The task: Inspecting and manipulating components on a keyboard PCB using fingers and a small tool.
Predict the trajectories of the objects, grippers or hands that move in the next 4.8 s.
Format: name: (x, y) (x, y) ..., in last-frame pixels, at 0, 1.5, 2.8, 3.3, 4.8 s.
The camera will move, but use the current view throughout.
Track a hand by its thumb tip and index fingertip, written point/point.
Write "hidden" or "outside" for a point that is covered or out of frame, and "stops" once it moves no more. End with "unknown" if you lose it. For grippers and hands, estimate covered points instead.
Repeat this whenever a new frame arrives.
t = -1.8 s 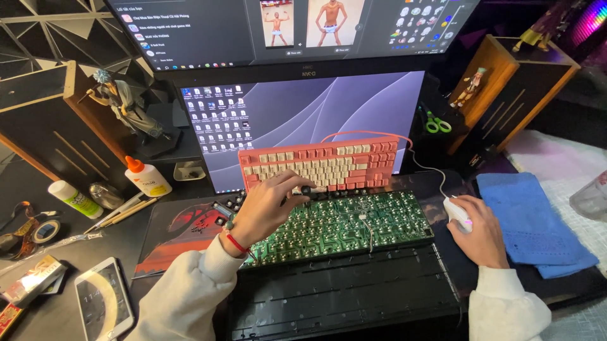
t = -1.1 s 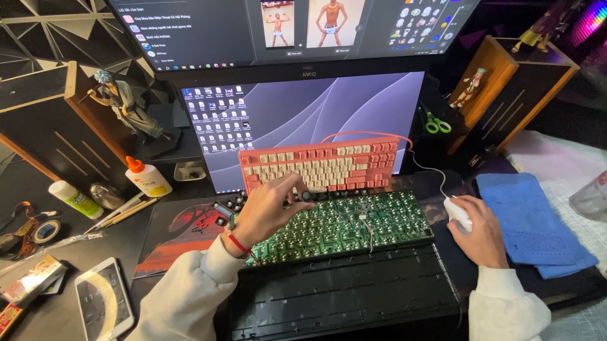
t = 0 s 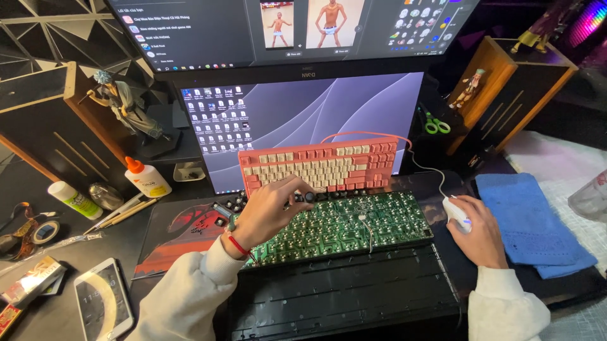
left hand: (314, 207)/(309, 196) (314, 209)/(310, 198) (314, 210)/(313, 197) (309, 207)/(314, 194) (313, 208)/(314, 183)
right hand: (452, 221)/(449, 200) (451, 221)/(448, 200) (452, 218)/(451, 198) (451, 219)/(448, 198) (353, 212)/(346, 198)

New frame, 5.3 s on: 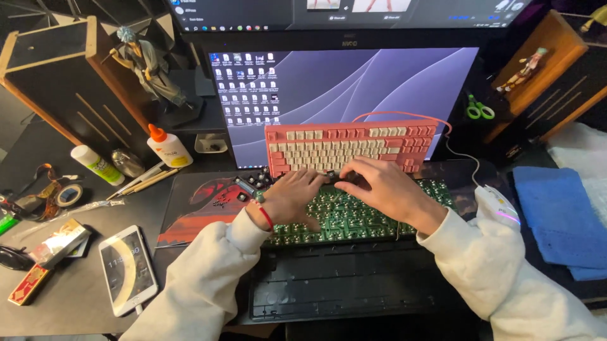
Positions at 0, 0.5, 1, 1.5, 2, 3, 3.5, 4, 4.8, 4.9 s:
small black-handled screwdriver: (349, 177) (346, 184) (336, 183) (337, 188) (339, 186) (342, 183) (342, 183) (346, 187) stops
left hand: (317, 232)/(324, 182) (316, 249)/(324, 184) stops
right hand: (338, 182)/(342, 180) (340, 187)/(346, 190) (329, 197)/(331, 183) (336, 184)/(335, 183) (335, 189)/(330, 180) (338, 184)/(333, 177) (342, 191)/(332, 178) (339, 194)/(337, 186) (342, 193)/(339, 184) (340, 198)/(336, 184)

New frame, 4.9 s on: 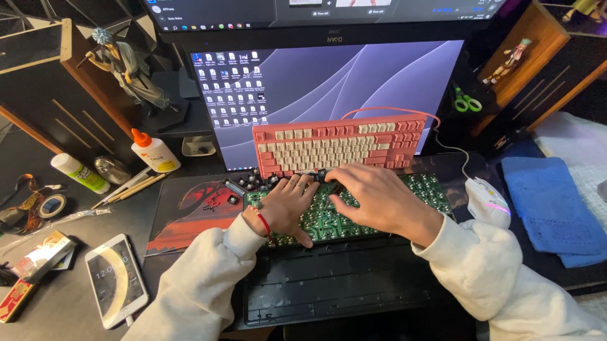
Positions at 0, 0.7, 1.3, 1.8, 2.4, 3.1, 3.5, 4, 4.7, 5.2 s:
small black-handled screwdriver: (337, 189) (337, 189) (356, 179) (394, 161) (443, 161) (413, 194) (409, 196) (403, 209) (397, 199) (397, 211)
right hand: (331, 198)/(327, 184) (335, 195)/(330, 181) (348, 189)/(350, 181) (385, 164)/(391, 163) (433, 160)/(437, 163) (408, 199)/(408, 198) (401, 201)/(401, 199) (401, 214)/(396, 212) (396, 207)/(393, 197) (390, 217)/(389, 198)

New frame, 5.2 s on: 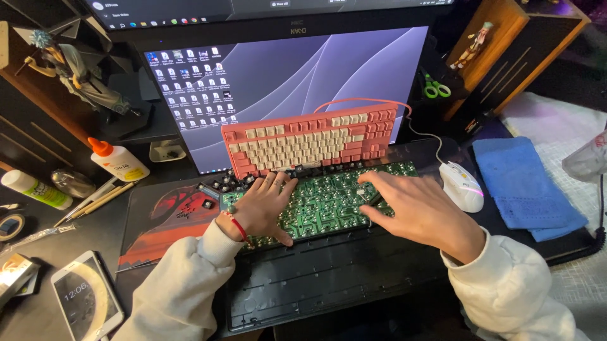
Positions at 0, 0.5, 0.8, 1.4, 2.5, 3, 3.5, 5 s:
small black-handled screwdriver: (372, 202) (370, 198) (367, 198) (371, 204) (359, 206) (360, 206) hidden (293, 220)
left hand: (292, 247)/(294, 182) (291, 248)/(294, 183) (292, 247)/(294, 182) (291, 246)/(294, 181) (291, 247)/(295, 180) (291, 247)/(295, 180) (290, 246)/(294, 180) (260, 216)/(267, 188)
right hand: (366, 209)/(364, 190) (362, 203)/(368, 204) (359, 204)/(364, 207) (358, 202)/(360, 200) (351, 210)/(352, 196) (351, 206)/(352, 196) (355, 204)/(354, 188) (295, 226)/(290, 210)

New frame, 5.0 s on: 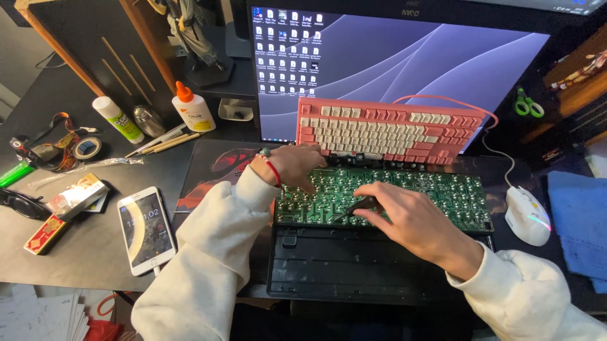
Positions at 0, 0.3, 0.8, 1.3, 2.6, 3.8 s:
small black-handled screwdriver: (358, 207) (344, 204) (347, 205) (347, 211) (350, 214) hidden
left hand: (311, 195)/(323, 169) (319, 198)/(333, 176) (351, 222)/(351, 208) (345, 227)/(355, 211) (346, 237)/(358, 217) (345, 228)/(359, 211)
right hand: (359, 213)/(356, 196) (353, 207)/(339, 199) (347, 216)/(346, 199) (348, 218)/(339, 204) (352, 217)/(346, 209) (359, 218)/(347, 209)

